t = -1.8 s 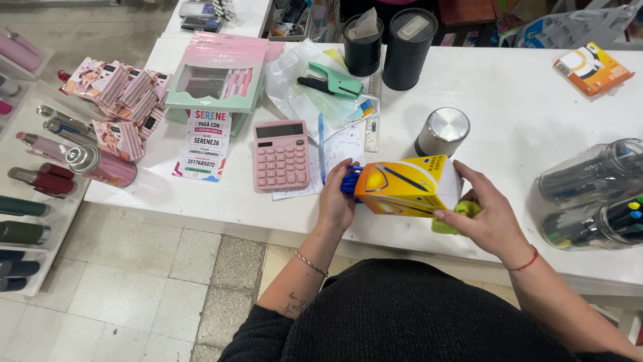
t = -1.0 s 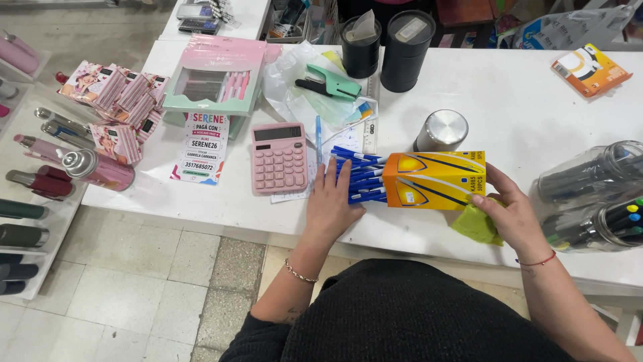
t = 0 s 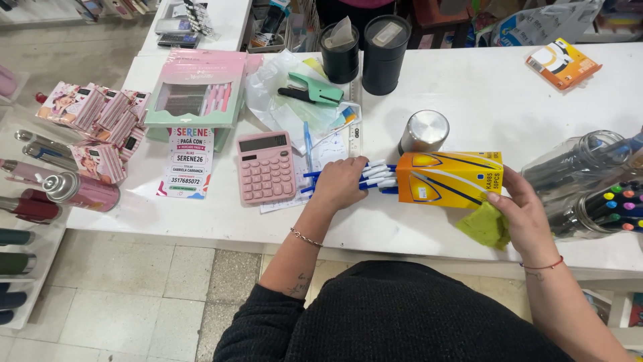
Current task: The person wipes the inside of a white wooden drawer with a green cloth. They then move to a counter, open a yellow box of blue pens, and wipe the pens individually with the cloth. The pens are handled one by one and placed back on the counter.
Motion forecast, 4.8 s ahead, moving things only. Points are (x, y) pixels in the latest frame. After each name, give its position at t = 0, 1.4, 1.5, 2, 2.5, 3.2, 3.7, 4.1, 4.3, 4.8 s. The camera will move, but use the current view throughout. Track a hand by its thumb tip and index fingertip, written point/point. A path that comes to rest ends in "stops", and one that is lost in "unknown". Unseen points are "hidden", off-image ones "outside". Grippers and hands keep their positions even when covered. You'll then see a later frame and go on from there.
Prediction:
yellow pen box: (449, 179) (458, 197) (459, 194) (465, 193) (479, 191) (488, 177) (461, 162) (441, 167) (407, 172) (401, 186)
green cloth: (484, 225) (491, 245) (493, 242) (500, 241) (511, 241) (498, 239) (461, 243) (449, 247) (425, 251) (431, 199)
bunch of blue pens: (352, 179) (359, 175) (354, 176) (350, 185) (357, 192) (356, 182) (357, 193) stops
left hand: (361, 189)/(362, 164) (366, 183)/(363, 164) (360, 180)/(353, 160) (360, 180)/(357, 157) (386, 196)/(380, 155) (388, 202)/(386, 165) (416, 225)/(409, 203) (411, 212)/(397, 185) (416, 205)/(391, 168) (411, 216)/(384, 179)
right hand: (492, 197)/(500, 166) (504, 220)/(511, 187) (502, 220)/(516, 183) (503, 224)/(527, 179) (512, 226)/(544, 182) (528, 218)/(547, 182) (510, 197)/(475, 208) (488, 201)/(458, 207) (435, 215)/(438, 195) (418, 231)/(429, 192)

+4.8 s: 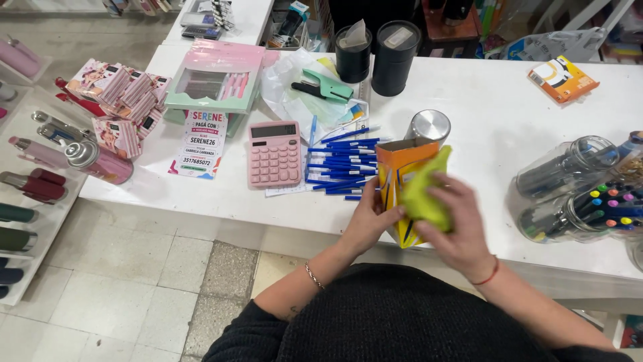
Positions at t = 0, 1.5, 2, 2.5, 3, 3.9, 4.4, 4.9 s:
yellow pen box: (400, 183) (410, 217) (414, 232) (426, 218) (422, 212) (430, 213) (410, 187) (408, 178)
green cloth: (426, 193) hidden hidden hidden hidden (490, 210) (506, 169) (466, 176)
left hand: (407, 210)/(384, 177) (384, 233)/(358, 163) (392, 229)/(387, 174) (369, 226)/(378, 180) (372, 233)/(379, 175) (380, 242)/(380, 186) (384, 211)/(370, 177) (400, 223)/(370, 166)
right hand: (412, 223)/(424, 186) (406, 238)/(405, 205) (420, 224)/(412, 202) (445, 220)/(428, 206) (468, 199)/(445, 192) (457, 219)/(455, 203) (497, 180)/(522, 162) (469, 198)/(463, 181)

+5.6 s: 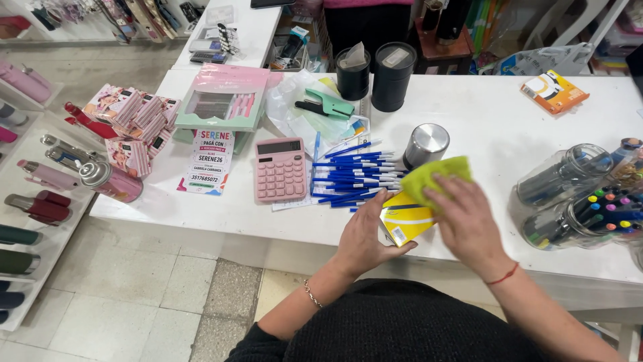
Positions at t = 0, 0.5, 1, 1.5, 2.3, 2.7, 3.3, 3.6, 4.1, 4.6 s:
yellow pen box: (409, 213) (399, 163) (409, 172) (457, 213) (468, 183) (500, 195) (502, 189) stops
green cloth: (434, 179) (400, 217) (439, 199) (457, 164) (456, 269) (471, 276) (451, 273) (432, 266) (414, 241) (422, 202)
blue and white pen: hidden hidden hidden hidden hidden hidden hidden hidden (354, 187) (389, 208)
left hand: (411, 244)/(388, 188) (360, 185)/(385, 181) (387, 202)/(396, 195) (412, 242)/(422, 218) (454, 227)/(435, 178) (466, 232)/(452, 184) (370, 201)/(367, 193) (341, 205)/(338, 195) (357, 197)/(355, 186) (385, 215)/(399, 205)
right hand: (434, 208)/(423, 190) (405, 242)/(392, 229) (434, 215)/(436, 205) (494, 202)/(479, 196) (481, 277)/(468, 253) (493, 282)/(478, 263) (473, 277)/(456, 259) (452, 267)/(438, 249) (434, 243)/(428, 225) (428, 215)/(442, 183)

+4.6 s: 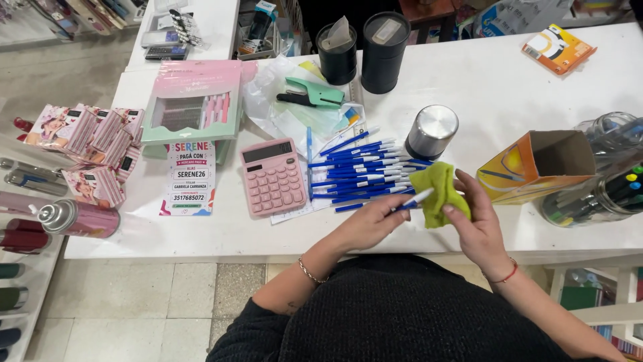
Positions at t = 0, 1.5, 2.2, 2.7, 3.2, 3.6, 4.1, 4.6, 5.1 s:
green cloth: (439, 194) (399, 228) (330, 273) outside outside (281, 350) (287, 348) outside outside
blue and white pen: (406, 204) (378, 233) (306, 281) outside outside outside outside outside outside
left hand: (403, 213)/(416, 200) (373, 240)/(374, 229) (317, 279)/(309, 275) outside outside outside outside outside outside
right hand: (448, 208)/(459, 172) (402, 218)/(399, 217) (321, 266)/(310, 257) outside outside (277, 353)/(252, 357) (291, 348)/(265, 353) outside outside

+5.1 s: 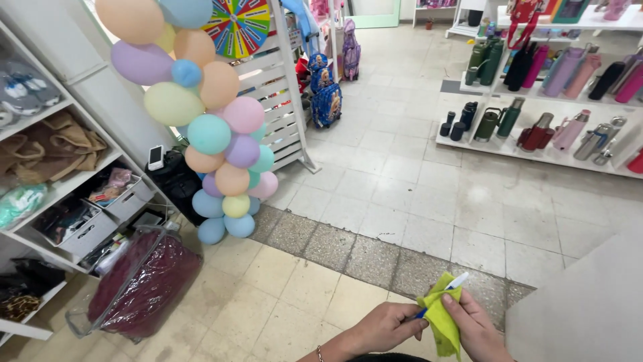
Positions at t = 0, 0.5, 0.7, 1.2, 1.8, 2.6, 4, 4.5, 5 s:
green cloth: (442, 313) (426, 296) (427, 296) (421, 330) (410, 330) (419, 312) (411, 331) (426, 317) (429, 347)
blue and white pen: (438, 298) (433, 270) (436, 272) (408, 296) (384, 283) (405, 301) (380, 299) (381, 295) (389, 309)
left hand: (425, 324)/(424, 330) (411, 301)/(406, 306) (411, 301)/(406, 307) (400, 285)/(410, 285) (369, 265)/(386, 267) (403, 304)/(406, 309) (400, 303)/(402, 301) (404, 309)/(399, 304) (411, 327)/(409, 321)
right hand: (449, 299)/(433, 293) (432, 283)/(419, 281) (434, 282)/(420, 278) (415, 319)/(409, 319) (408, 317)/(401, 327) (419, 310)/(413, 290) (413, 320)/(407, 309) (432, 303)/(419, 296) (421, 327)/(420, 319)

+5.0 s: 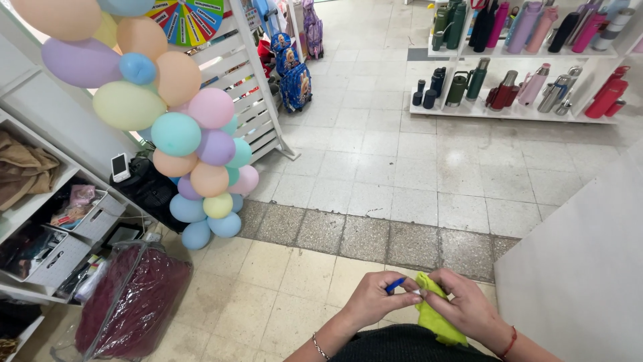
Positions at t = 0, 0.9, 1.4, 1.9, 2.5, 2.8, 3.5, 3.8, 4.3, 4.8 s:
green cloth: (437, 314) (432, 305) (446, 318) (474, 344) outside outside outside outside outside outside
blue and white pen: (394, 286) (387, 279) (404, 287) (437, 296) outside outside outside outside outside outside
left hand: (419, 299)/(416, 293) (411, 289)/(412, 283) (427, 301)/(428, 295) (461, 316)/(462, 311) outside outside outside outside outside outside
right hand: (426, 296)/(424, 289) (433, 295)/(418, 280) (438, 304)/(435, 297) (475, 325)/(466, 317) outside outside outside outside outside outside

